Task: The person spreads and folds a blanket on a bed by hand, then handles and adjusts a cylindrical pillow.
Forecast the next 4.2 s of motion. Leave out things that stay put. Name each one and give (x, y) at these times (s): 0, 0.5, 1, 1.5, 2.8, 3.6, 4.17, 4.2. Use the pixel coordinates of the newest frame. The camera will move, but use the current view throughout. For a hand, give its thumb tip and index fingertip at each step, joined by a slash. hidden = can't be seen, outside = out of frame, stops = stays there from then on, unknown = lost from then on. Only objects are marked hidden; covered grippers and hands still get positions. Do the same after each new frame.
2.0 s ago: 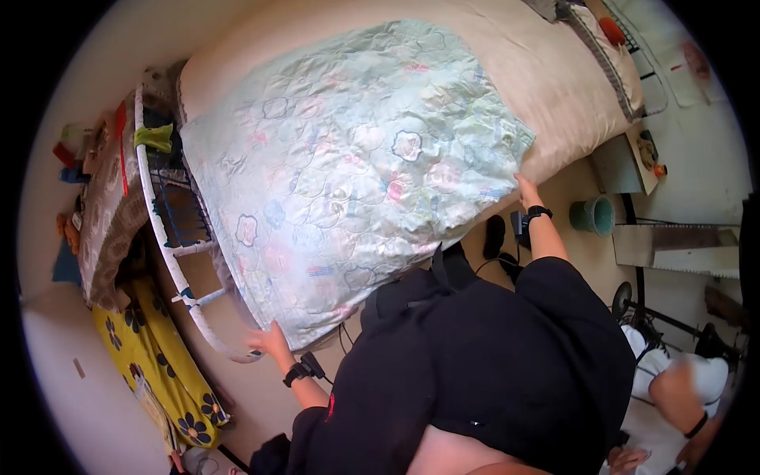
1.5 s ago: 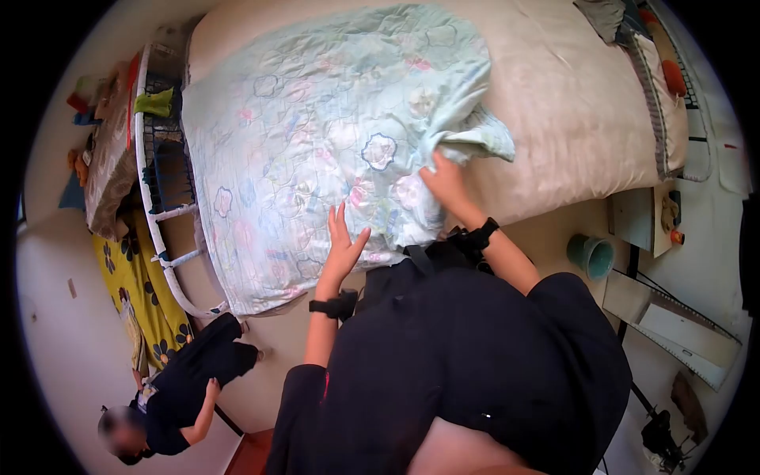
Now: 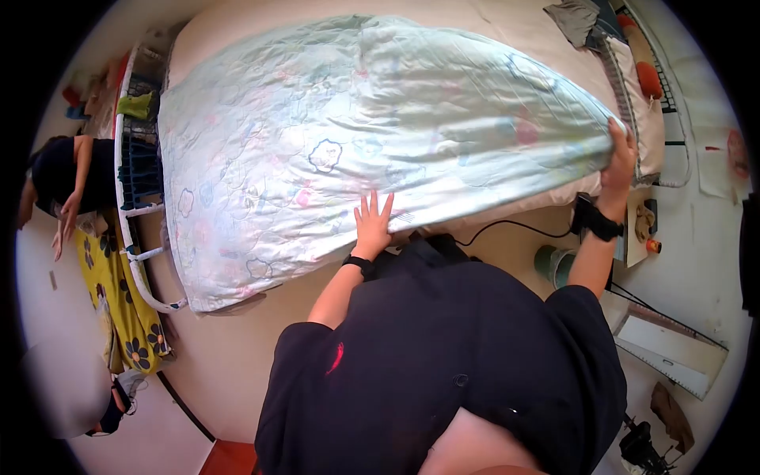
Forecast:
light blue patterned blanket: (362, 148) (362, 147) (322, 158) (310, 153) (297, 138) (306, 143) (356, 90) (367, 85)
left hand: (390, 231)/(388, 193) (376, 241)/(377, 241) (350, 196)/(362, 194) (372, 207)/(368, 195) (338, 184)/(346, 185) (336, 168)/(335, 163) (384, 105)/(378, 101) (398, 92)/(392, 88)
right hand: (605, 121)/(599, 117) (551, 197)/(557, 199) (434, 219)/(423, 215) (439, 212)/(441, 205) (457, 170)/(431, 155) (426, 94)/(434, 101) (469, 54)/(468, 47) (487, 50)/(486, 42)

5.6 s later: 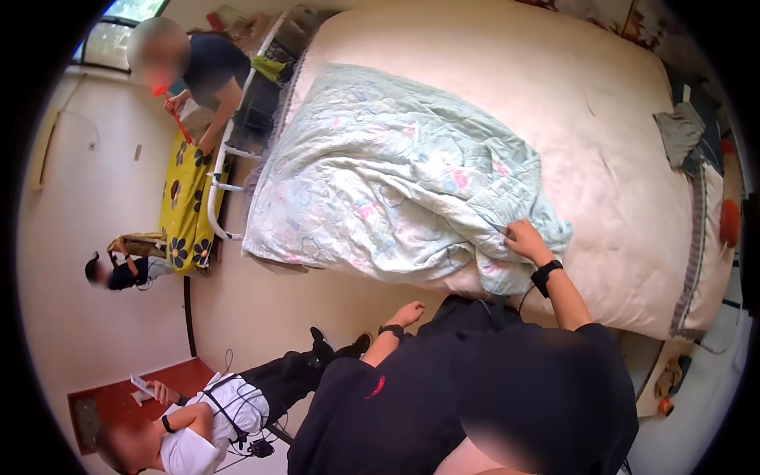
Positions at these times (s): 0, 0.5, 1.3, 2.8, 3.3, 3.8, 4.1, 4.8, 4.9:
light blue patterned blanket: (398, 184) (393, 186) (412, 184) (469, 202) (460, 204) (446, 195) (445, 197) (480, 209) (481, 211)
left hand: (422, 309)/(423, 306) (414, 299)/(414, 295) (478, 278)/(469, 268) (541, 316)/(528, 319) (555, 316)/(545, 318) (513, 288)/(512, 286) (506, 277)/(510, 272) (553, 307)/(539, 306) (555, 316)/(545, 311)
right hand: (509, 240)/(506, 228) (506, 238)/(493, 206) (612, 206)/(609, 203) (609, 217)/(605, 218) (553, 276)/(553, 266) (525, 288)/(526, 253) (517, 310)/(519, 274) (560, 340)/(559, 338) (563, 336)/(561, 332)

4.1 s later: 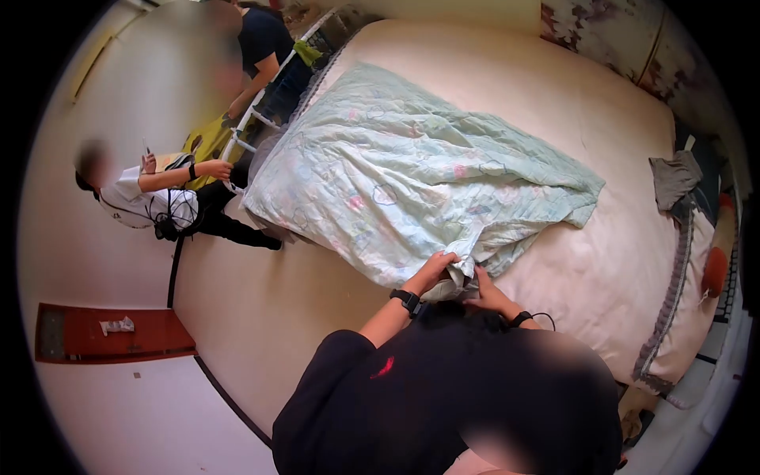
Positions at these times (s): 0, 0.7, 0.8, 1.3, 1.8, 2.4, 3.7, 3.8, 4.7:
light blue patterned blanket: (416, 178) (442, 191) (441, 192) (441, 180) (444, 185) (436, 192) (461, 198) (461, 197) (453, 169)
left hand: (455, 256)/(460, 255) (497, 296)/(485, 296) (498, 306)/(492, 304) (492, 301)/(503, 280) (463, 295)/(463, 300) (487, 309)/(483, 314) (455, 263)/(459, 295) (444, 264)/(450, 297) (472, 277)/(466, 296)
right hand: (466, 300)/(473, 265) (500, 330)/(502, 333) (501, 324)/(503, 324) (513, 279)/(507, 272) (525, 240)/(513, 244) (572, 217)/(560, 208) (565, 253)/(568, 256) (562, 241)/(561, 248) (613, 156)/(613, 153)

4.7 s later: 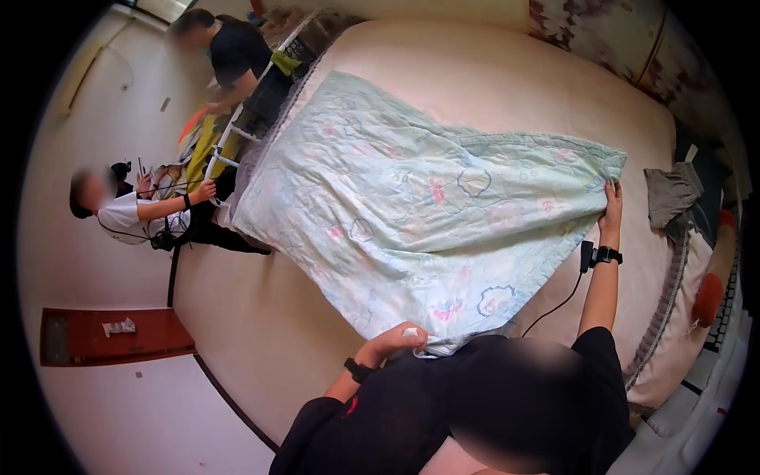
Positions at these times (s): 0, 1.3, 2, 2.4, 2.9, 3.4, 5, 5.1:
light blue patterned blanket: (416, 214) (401, 211) (408, 201) (408, 198) (406, 201) (405, 201) (319, 208) (229, 121)
left hand: (422, 337)/(418, 349) (391, 360)/(397, 329) (393, 343)/(401, 324) (394, 339)/(401, 322) (393, 337)/(399, 321) (383, 346)/(383, 342) (240, 206)/(239, 202) (116, 157)/(106, 155)
right hand: (602, 185)/(603, 180) (581, 209)/(589, 207) (579, 200)/(580, 202) (571, 209)/(576, 206) (580, 206)/(583, 207) (578, 212)/(583, 207) (508, 105)/(504, 104) unknown

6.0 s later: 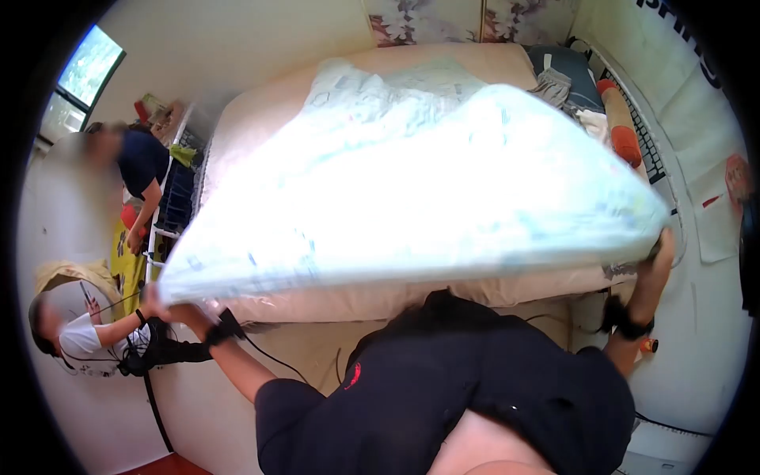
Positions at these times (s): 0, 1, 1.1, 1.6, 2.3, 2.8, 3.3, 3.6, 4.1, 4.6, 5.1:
light blue patterned blanket: (422, 190) (385, 15) outside (393, 14) (455, 241) (473, 285) (452, 254) (463, 201) (440, 98) (434, 144) (441, 127)
left hand: (157, 294)/(150, 285) (183, 8)/(178, 3) (133, 21)/(126, 16) (105, 152)/(91, 146) (293, 367)/(280, 360) (284, 402)/(275, 399) (318, 409)/(313, 405) (288, 269)/(276, 257) (332, 93)/(314, 85) (326, 203)/(312, 205) (315, 172)/(313, 176)

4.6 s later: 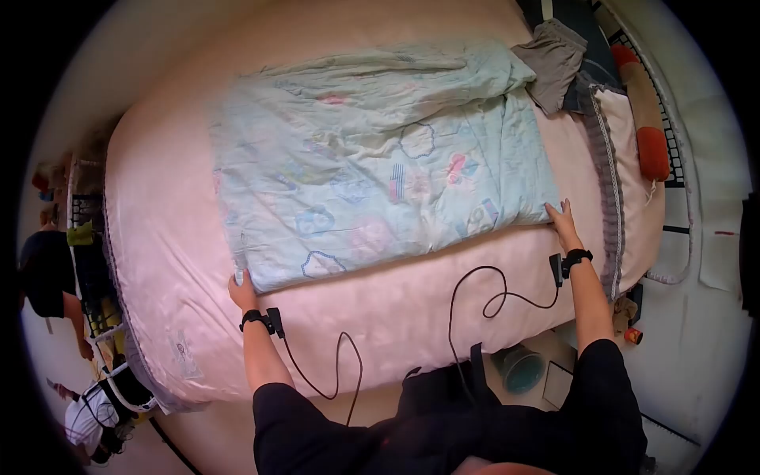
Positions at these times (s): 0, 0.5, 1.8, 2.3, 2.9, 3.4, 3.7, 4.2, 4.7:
light blue patterned blanket: (380, 160) (396, 189) hidden (465, 357) (448, 328) (433, 342) (446, 451) outside (476, 299)
left hand: (243, 271)/(228, 274) (204, 287)/(205, 288) unknown
right hand: (548, 204)/(565, 197) (609, 202)/(605, 203) unknown

